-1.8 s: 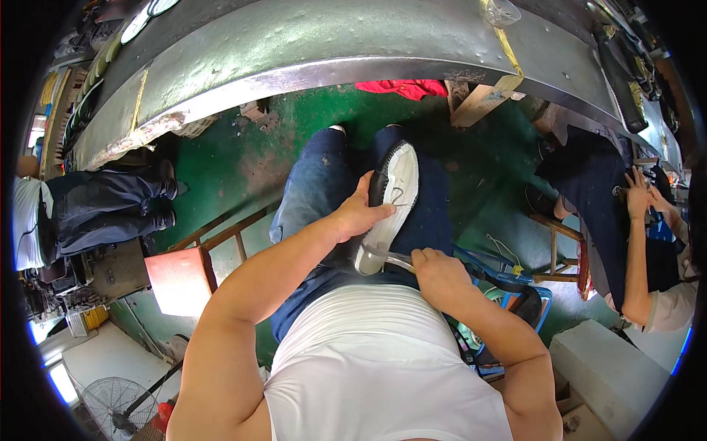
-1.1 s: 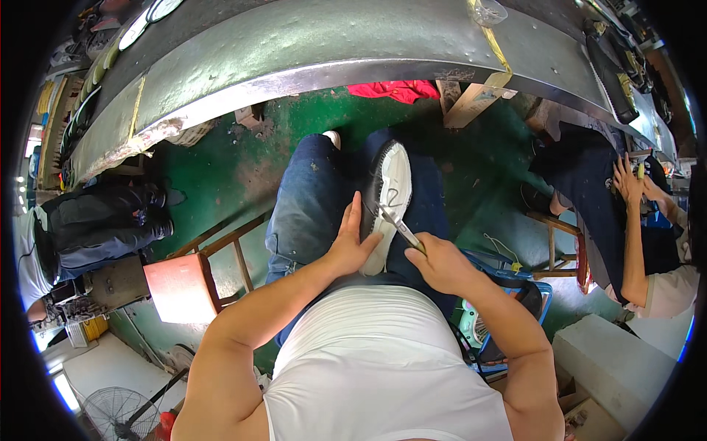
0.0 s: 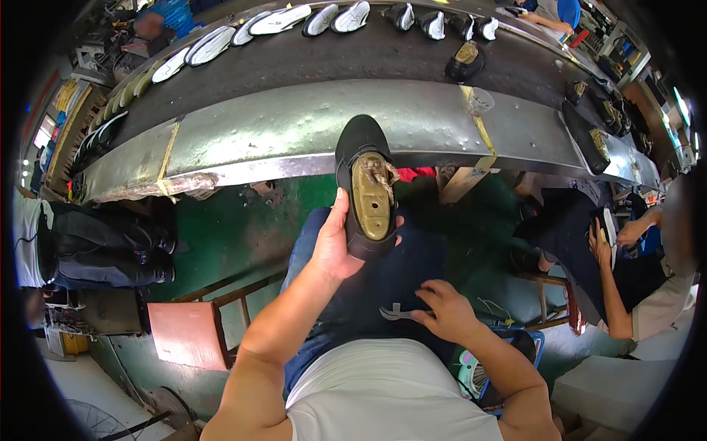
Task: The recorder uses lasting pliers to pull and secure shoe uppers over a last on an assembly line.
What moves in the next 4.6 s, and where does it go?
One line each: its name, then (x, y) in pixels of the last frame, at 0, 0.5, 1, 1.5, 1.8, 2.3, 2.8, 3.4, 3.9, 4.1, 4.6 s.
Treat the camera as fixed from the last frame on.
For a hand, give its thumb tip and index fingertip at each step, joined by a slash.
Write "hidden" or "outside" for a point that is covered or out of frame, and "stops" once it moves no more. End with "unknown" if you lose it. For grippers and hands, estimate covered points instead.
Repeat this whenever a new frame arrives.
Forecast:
black shoe on last with white insole: (367, 187) (370, 184) (375, 178) (372, 185) (368, 190) (371, 189) (417, 103) (460, 60) stops
black shoe on last with white insole: (351, 17) (351, 17) (351, 17) (351, 17) (351, 17) (351, 17) (351, 17) (351, 17) (351, 17) outside (328, 61)
black shoe on last with white insole: (320, 20) (320, 20) (320, 20) (320, 20) (320, 20) (320, 20) (320, 20) (320, 20) (320, 20) outside (302, 48)
left hand: (337, 188)/(381, 186) (339, 175)/(384, 170) (340, 168)/(383, 162) (341, 188)/(382, 182) (340, 200)/(376, 194) (342, 205)/(374, 197) (366, 143)/(373, 132) (340, 71)/(337, 69) (372, 27)/(349, 27) (373, 27)/(354, 29) (284, 79)/(264, 86)
right hand: (415, 316)/(420, 296) (398, 231)/(404, 189) (381, 231)/(404, 184) (404, 236)/(409, 214) (398, 211)/(401, 190) (418, 207)/(414, 195) (436, 110)/(421, 107) (399, 97)/(410, 91) (416, 94)/(425, 86) (414, 92)/(418, 93) (412, 87)/(417, 93)

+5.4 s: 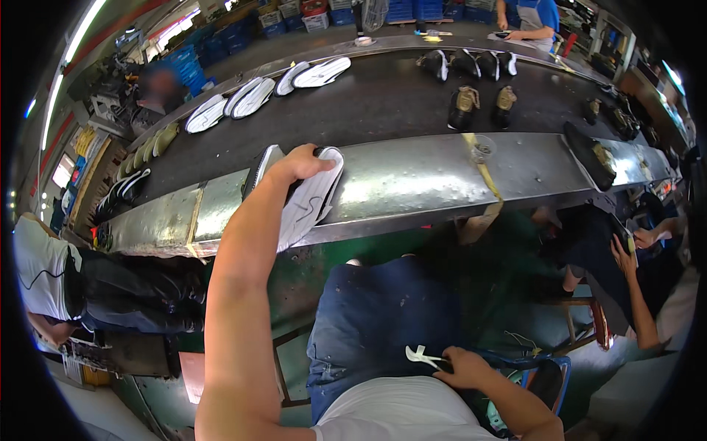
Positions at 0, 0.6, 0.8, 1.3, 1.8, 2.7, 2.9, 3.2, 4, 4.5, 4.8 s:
metal lasting pliers: (433, 361) (436, 328) (427, 323) (405, 299) (406, 302) (410, 289) (403, 266) (435, 305) (433, 334) (431, 343) (439, 331)
black shoe on last with white insole: (309, 198) (389, 326) (391, 328) (386, 325) (384, 324) (393, 343) (390, 328) (403, 319) (415, 320) (413, 312) (411, 313)
left hand: (338, 164)/(317, 152) (386, 303)/(381, 275) (386, 306)/(384, 278) (373, 289)/(369, 270) (372, 287)/(374, 269) (404, 360)/(377, 324) (393, 334)/(371, 306) (385, 318)/(387, 305) (407, 351)/(390, 316) (387, 314)/(387, 307) (395, 318)/(391, 303)
right hand: (440, 373)/(449, 355) (432, 352)/(426, 343) (426, 347)/(415, 344) (408, 316)/(411, 312) (424, 325)/(422, 315) (398, 319)/(395, 305) (394, 293)/(400, 289) (415, 320)/(427, 317) (444, 350)/(442, 332) (435, 356)/(438, 344) (445, 345)/(441, 325)

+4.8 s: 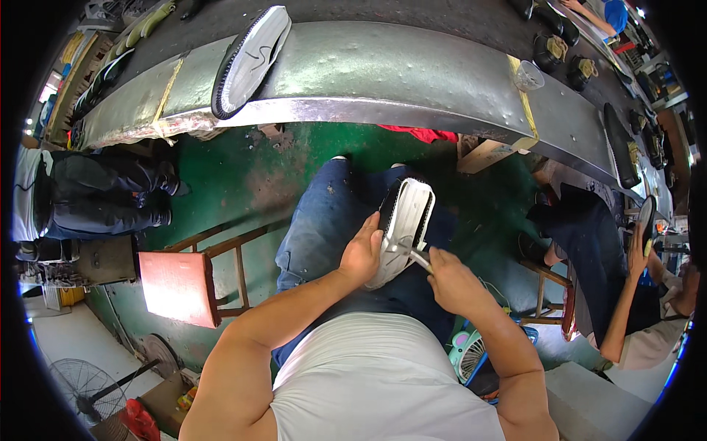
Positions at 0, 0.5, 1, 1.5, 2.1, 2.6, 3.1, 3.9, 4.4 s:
metal lasting pliers: (418, 257) (435, 226) (418, 224) (451, 262) (439, 260) (416, 240) (412, 252) (426, 236) (429, 255)
black shoe on last with white insole: (399, 232) (395, 231) (393, 235) (399, 215) (396, 240) (394, 247) (393, 240) (394, 242) (398, 244)
left hand: (378, 232)/(376, 213) (387, 239)/(398, 213) (380, 252)/(363, 226) (363, 247)/(389, 195) (388, 197)/(404, 216) (378, 215)/(392, 224) (397, 215)/(396, 205) (399, 224)/(396, 210) (409, 219)/(402, 213)
right hand: (429, 279)/(430, 253) (442, 250)/(444, 245) (422, 241)/(430, 245) (438, 284)/(438, 272) (441, 286)/(442, 267) (433, 265)/(442, 261) (409, 270)/(408, 264) (429, 257)/(428, 262) (433, 269)/(418, 275)

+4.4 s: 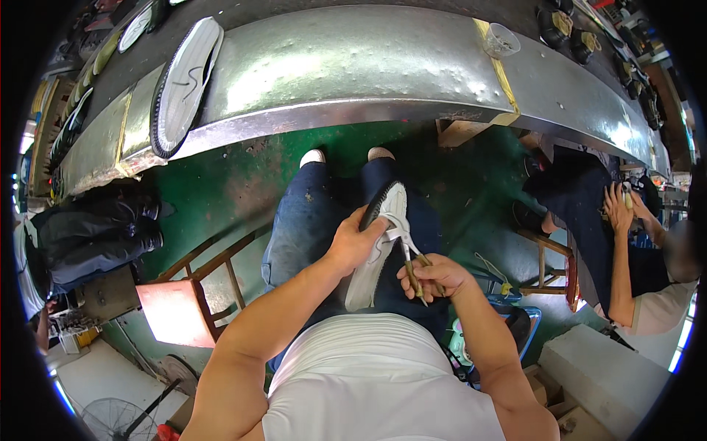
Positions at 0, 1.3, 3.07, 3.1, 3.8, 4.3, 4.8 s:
metal lasting pliers: (410, 254) (386, 269) (392, 288) (397, 288) (401, 310) (387, 296) (402, 299)
left hand: (384, 218)/(378, 209) (389, 227)/(384, 220) (376, 245)/(368, 216) (378, 248)/(366, 215) (371, 247)/(352, 213) (376, 251)/(358, 216) (371, 282)/(352, 239)
right hand: (415, 270)/(401, 275) (410, 283)/(414, 265) (401, 304)/(408, 300) (404, 305)/(411, 303) (410, 323)/(422, 314) (399, 310)/(411, 301) (414, 312)/(420, 312)

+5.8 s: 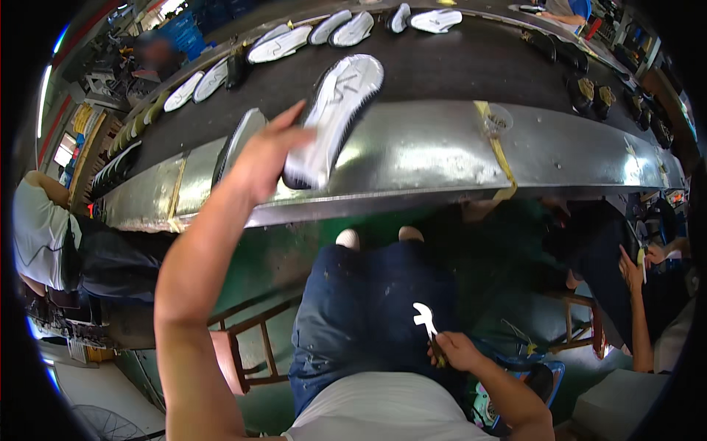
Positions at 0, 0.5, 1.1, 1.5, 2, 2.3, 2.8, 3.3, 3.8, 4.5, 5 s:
metal lasting pliers: (431, 332) (433, 328) (434, 328) (415, 334) (394, 333) (395, 316) (380, 294) (387, 295) (390, 307) (397, 293) (442, 304)
black shoe on last with white insole: (334, 119) (329, 77) (311, 97) stops
black shoe on last with white insole: (237, 141) (237, 141) (292, 244) (373, 308) (379, 309) (375, 309) (368, 307) (373, 307) (373, 307) (378, 300) (403, 294)
left hand: (315, 131)/(306, 108) (298, 88)/(301, 70) (272, 202)/(278, 171) (358, 301)/(358, 263) (364, 295)/(367, 265) (360, 287)/(357, 260) (334, 290)/(344, 257) (351, 280)/(349, 255) (348, 276)/(347, 257) (351, 316)/(345, 288) (382, 326)/(386, 292)
right hand: (438, 335)/(430, 348) (439, 330)/(428, 342) (437, 335)/(430, 343) (415, 359)/(414, 345) (396, 350)/(383, 346) (396, 333)/(390, 331) (385, 310)/(388, 297) (390, 307)/(393, 296) (393, 331)/(398, 323) (383, 321)/(400, 306) (436, 329)/(439, 321)

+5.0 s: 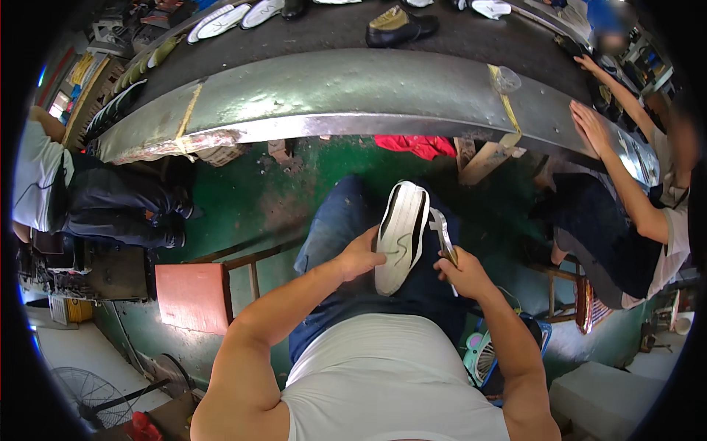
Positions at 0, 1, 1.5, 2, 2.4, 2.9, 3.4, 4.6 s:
metal lasting pliers: (445, 240) (417, 253) (426, 224) (426, 219) (463, 236) (450, 247) (439, 241) (447, 214)
black shoe on last with white insole: (401, 237) (400, 230) (400, 232) (400, 235) (400, 208) (401, 239) (412, 241) (408, 246)
left hand: (385, 258)/(389, 227) (373, 219)/(376, 223) (391, 234)/(390, 211) (390, 260)/(372, 228) (374, 233)/(374, 186) (399, 235)/(396, 209) (405, 236)/(396, 241) (423, 222)/(411, 215)
right hand: (439, 264)/(441, 259) (423, 274)/(425, 266) (431, 246)/(438, 249) (429, 234)/(432, 235) (453, 254)/(450, 251) (452, 267)/(453, 258) (443, 257)/(444, 264) (449, 230)/(449, 243)

